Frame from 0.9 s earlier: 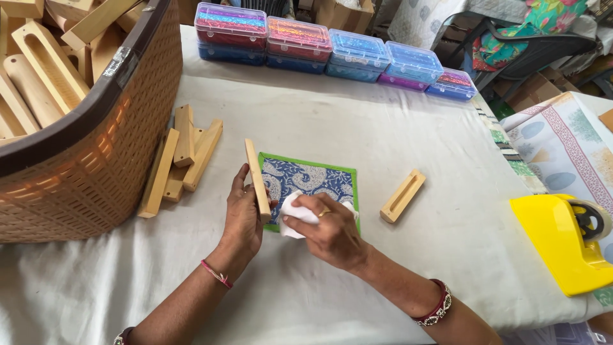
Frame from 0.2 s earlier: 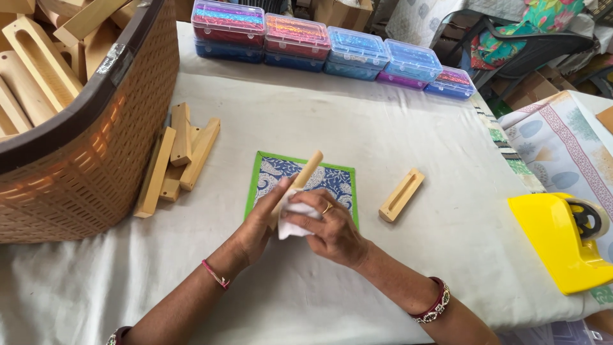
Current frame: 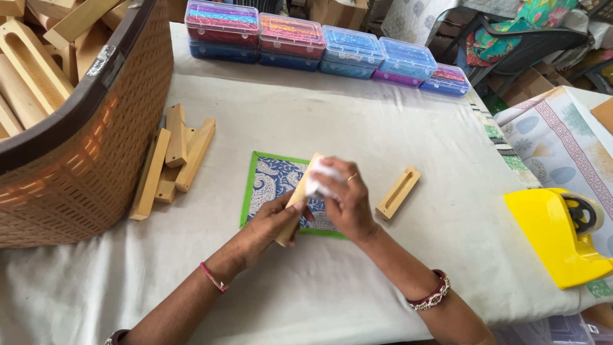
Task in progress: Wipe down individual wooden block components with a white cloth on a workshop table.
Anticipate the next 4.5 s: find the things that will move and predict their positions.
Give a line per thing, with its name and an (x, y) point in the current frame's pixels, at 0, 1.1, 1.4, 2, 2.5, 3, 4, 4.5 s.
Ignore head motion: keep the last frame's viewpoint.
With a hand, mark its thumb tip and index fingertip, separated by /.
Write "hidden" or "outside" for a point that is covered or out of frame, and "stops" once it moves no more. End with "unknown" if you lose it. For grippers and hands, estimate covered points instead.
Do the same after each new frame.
slotted wooden block: (299, 199) (293, 214) (302, 213) (269, 190) (274, 194) (290, 209) stops
white cloth: (324, 179) (326, 188) (339, 184) (281, 239) (284, 242) (309, 203) (321, 180) (307, 198)
left hand: (302, 201)/(308, 192) (302, 202)/(306, 206) (304, 199)/(310, 213) (263, 175)/(276, 182) (266, 179)/(277, 187) (292, 192)/(301, 200) (290, 196)/(299, 205) (287, 194)/(297, 204)
right hand: (330, 188)/(311, 174) (328, 178)/(320, 170) (344, 166)/(336, 171) (286, 248)/(262, 237) (279, 247)/(278, 233) (310, 198)/(305, 181) (310, 190)/(306, 188) (294, 212)/(294, 214)

